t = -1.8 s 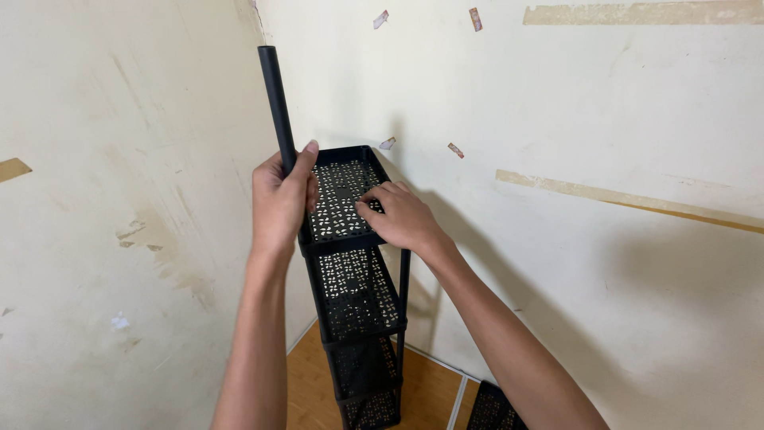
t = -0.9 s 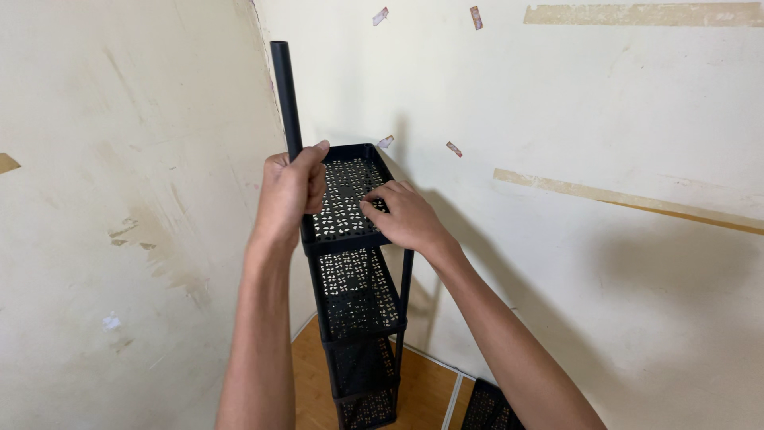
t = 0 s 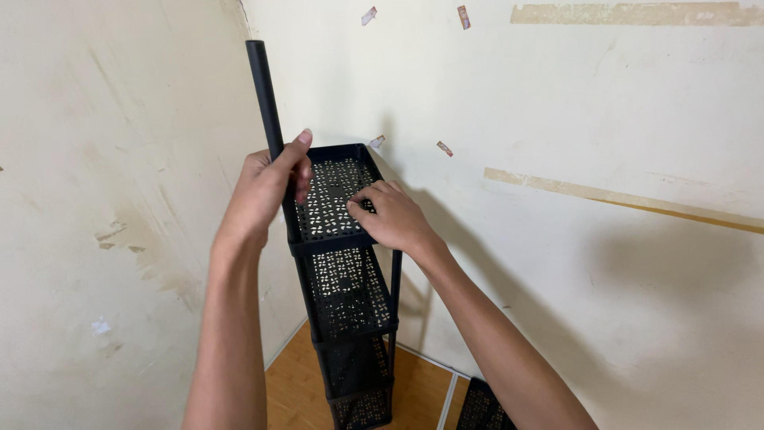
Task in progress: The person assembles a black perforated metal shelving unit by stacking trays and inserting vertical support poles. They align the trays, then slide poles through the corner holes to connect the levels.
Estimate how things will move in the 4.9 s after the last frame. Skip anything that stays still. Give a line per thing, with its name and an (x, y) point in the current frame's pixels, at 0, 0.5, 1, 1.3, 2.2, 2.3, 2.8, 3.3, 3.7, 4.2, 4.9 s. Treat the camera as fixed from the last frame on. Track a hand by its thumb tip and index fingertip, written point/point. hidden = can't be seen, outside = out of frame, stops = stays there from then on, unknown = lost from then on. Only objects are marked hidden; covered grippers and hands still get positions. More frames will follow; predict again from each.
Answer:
black perforated shelving unit: (346, 284) (346, 284) (346, 284) (346, 284) (346, 284) (346, 284) (346, 284) (348, 284) (332, 287) (313, 295) (320, 295)
black support pole: (275, 141) (273, 141) (280, 140) (279, 139) (281, 140) (281, 139) (284, 142) (294, 141) (253, 146) (195, 143) (197, 144)
left hand: (308, 132)/(305, 179) (313, 138)/(273, 174) (307, 134)/(304, 170) (303, 135)/(303, 172) (298, 193)/(288, 179) (295, 199)/(290, 188) (295, 200)/(293, 188) (311, 221)/(284, 206) (271, 212)/(278, 211) (212, 197)/(224, 188) (208, 194)/(219, 193)
right hand: (349, 207)/(358, 204) (348, 207)/(355, 204) (352, 206)/(357, 204) (353, 205)/(358, 202) (298, 235)/(293, 225) (298, 235)/(296, 224) (297, 238)/(300, 224) (346, 200)/(338, 195) (342, 192)/(332, 193) (335, 185)/(331, 182) (333, 180)/(326, 181)

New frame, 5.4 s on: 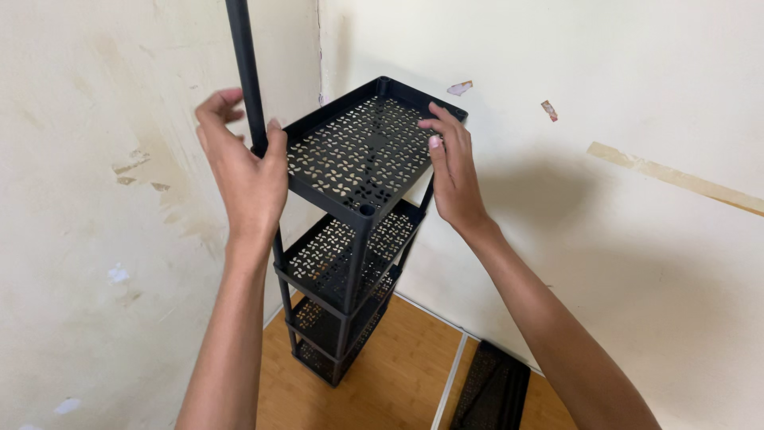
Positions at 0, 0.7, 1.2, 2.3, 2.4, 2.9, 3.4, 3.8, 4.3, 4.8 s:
black perforated shelving unit: (349, 248) (379, 262) stops
black support pole: hidden (502, 397) (502, 397) (502, 397) (502, 397) (534, 358) (532, 299) (507, 264) (526, 166) (540, 78)
left hand: (276, 119)/(236, 85) (444, 225)/(441, 215) (527, 322)/(532, 310) (533, 413)/(528, 388) (531, 415)/(527, 391) (559, 376)/(550, 356) (576, 321)/(562, 293) (570, 307)/(550, 273) (543, 242)/(546, 218) (422, 152)/(420, 139)
right hand: (435, 138)/(424, 118) (557, 242)/(558, 212) (607, 326)/(603, 299) (548, 418)/(547, 386) (550, 419)/(548, 388) (562, 375)/(551, 353) (580, 321)/(567, 291) (558, 328)/(543, 289) (565, 232)/(544, 206) (544, 130)/(529, 108)

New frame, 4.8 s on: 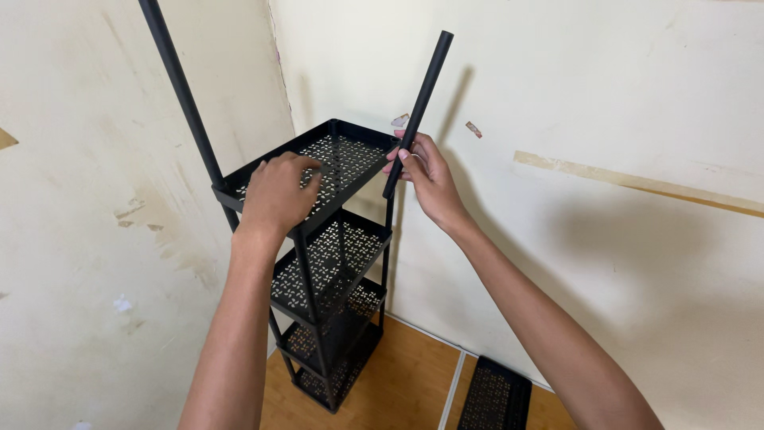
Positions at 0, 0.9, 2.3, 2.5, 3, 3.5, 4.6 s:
black perforated shelving unit: (325, 263) (325, 263) (325, 263) (325, 263) (325, 263) (339, 261) (337, 252)
black support pole: (417, 115) (355, 104) (289, 99) (286, 99) (287, 109) (278, 112) (231, 74)
left hand: (317, 175)/(320, 166) (275, 172)/(291, 157) (305, 214)/(279, 176) (307, 217)/(282, 177) (302, 143)/(292, 114) (289, 126)/(295, 107) (218, 75)/(240, 112)
right hand: (402, 151)/(394, 137) (339, 154)/(334, 135) (291, 173)/(278, 147) (293, 175)/(281, 150) (305, 186)/(297, 186) (350, 213)/(355, 192) (331, 172)/(356, 159)

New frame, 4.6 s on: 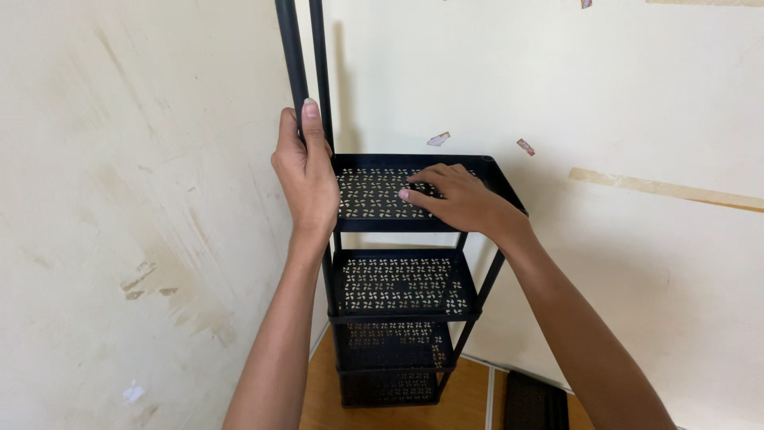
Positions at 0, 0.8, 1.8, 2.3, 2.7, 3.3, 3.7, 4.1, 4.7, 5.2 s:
black perforated shelving unit: (400, 281) (404, 287) (416, 293) stops
black support pole: (301, 102) (307, 111) (306, 114) (310, 110) (306, 116) (311, 116) (313, 118) (311, 116) (312, 122) (316, 125)
left hand: (309, 105)/(323, 143) (315, 111)/(331, 149) (312, 109)/(332, 161) (313, 112)/(339, 148) (304, 118)/(323, 169) (318, 126)/(340, 169) (314, 125)/(336, 173) (310, 128)/(329, 179) (321, 134)/(334, 189) (310, 135)/(326, 184)
right hand: (402, 198)/(416, 183) (440, 195)/(458, 162) (442, 186)/(459, 161) (443, 184)/(458, 161) (443, 185)/(455, 164) (443, 188)/(454, 167) (441, 196)/(452, 169) (444, 191)/(451, 170) (448, 184)/(448, 173) (450, 179)/(448, 167)

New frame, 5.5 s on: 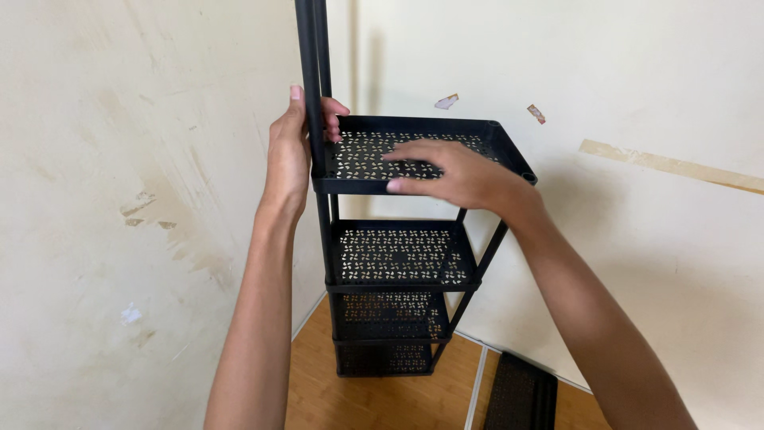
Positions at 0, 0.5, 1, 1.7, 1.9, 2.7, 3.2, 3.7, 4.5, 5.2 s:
black perforated shelving unit: (400, 254) (384, 264) (338, 272) (331, 259) (334, 262) (332, 249) stops
black support pole: (325, 45) (263, 59) (205, 72) (232, 73) (249, 78) (306, 92) (290, 88) (278, 53) (275, 58) (267, 49)
black support pole: (310, 69) (310, 69) (310, 69) (310, 69) (310, 69) (452, 83) (452, 80) (428, 57) (422, 65) (423, 63)
left hand: (290, 84)/(345, 119) (294, 136)/(266, 114) (245, 139)/(247, 145) (282, 161)/(268, 166) (295, 158)/(282, 171) (309, 92)/(325, 149) (287, 94)/(301, 152) outside/(284, 0) outside/(270, 2) outside/(272, 24)
right hand: (396, 187)/(391, 159) (376, 233)/(342, 211) (378, 200)/(368, 185) (392, 157)/(374, 149) (390, 152)/(379, 128) (456, 86)/(432, 126) (471, 81)/(443, 126) outside outside/(437, 5) outside/(439, 5)

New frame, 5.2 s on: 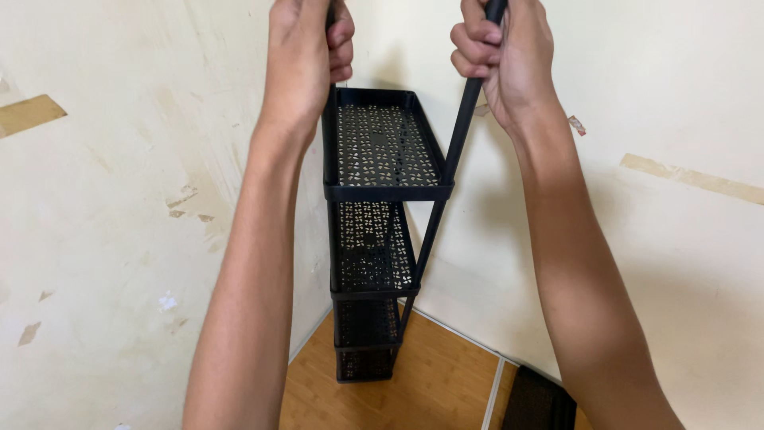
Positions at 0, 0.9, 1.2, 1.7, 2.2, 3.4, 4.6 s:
black perforated shelving unit: (371, 245) (371, 245) (371, 245) (356, 275) (385, 301) (409, 285) (410, 284)
black support pole: (330, 74) (323, 89) (315, 89) (259, 73) (287, 71) hidden hidden
black support pole: (474, 79) (482, 80) (482, 83) (439, 95) (439, 95) (319, 86) (312, 82)
left hand: outside/(330, 41) (320, 52)/(344, 114) (311, 54)/(335, 119) (233, 27)/(267, 102) (264, 36)/(321, 84) (321, 91)/(337, 159) (310, 80)/(329, 149)
right hand: outside/(495, 21) (480, 74)/(461, 113) (485, 74)/(462, 115) (442, 109)/(421, 130) (431, 167)/(429, 166) (432, 157)/(440, 168) (435, 155)/(441, 165)

